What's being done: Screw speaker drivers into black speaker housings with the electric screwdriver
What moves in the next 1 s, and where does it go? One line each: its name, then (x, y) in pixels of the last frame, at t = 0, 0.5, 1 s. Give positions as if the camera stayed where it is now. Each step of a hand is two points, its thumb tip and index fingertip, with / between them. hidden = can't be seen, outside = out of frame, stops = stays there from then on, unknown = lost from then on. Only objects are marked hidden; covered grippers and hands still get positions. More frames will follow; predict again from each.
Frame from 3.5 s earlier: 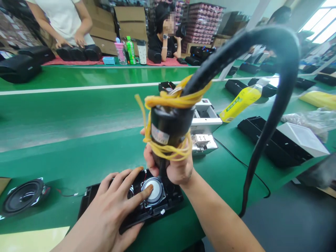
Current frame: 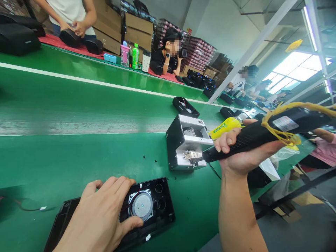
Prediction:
black electric screwdriver with yellow cord: (260, 135) (236, 146) (177, 173)
black speaker housing with two drivers: (116, 219) (127, 220) (126, 216)
left hand: (138, 216)/(134, 192) (145, 225)/(136, 192) (144, 220)/(130, 192)

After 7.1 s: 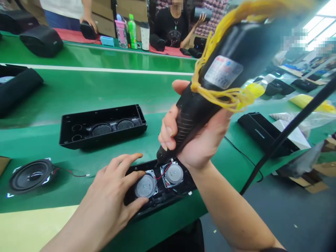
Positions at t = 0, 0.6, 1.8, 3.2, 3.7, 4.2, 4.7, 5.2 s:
black electric screwdriver with yellow cord: (207, 94) (194, 101) (165, 110) (302, 81) outside (249, 94) (125, 106) (120, 111)
right hand: (227, 92)/(181, 115) (210, 98)/(172, 133) (173, 129)/(151, 136) outside/(270, 77) unknown

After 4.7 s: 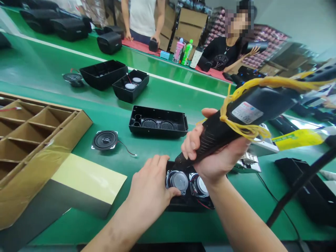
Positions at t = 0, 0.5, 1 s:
black electric screwdriver with yellow cord: (234, 122) (229, 124) (227, 128)
right hand: (258, 128)/(204, 113) (252, 130)/(202, 115) (251, 140)/(197, 119)

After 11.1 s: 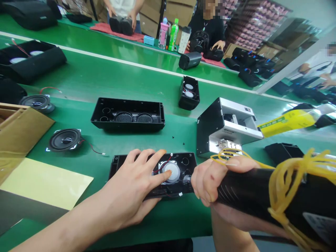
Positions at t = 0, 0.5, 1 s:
black electric screwdriver with yellow cord: (265, 198) (261, 203) outside
left hand: (159, 193)/(170, 175) (159, 193)/(170, 176) (168, 175)/(172, 180)

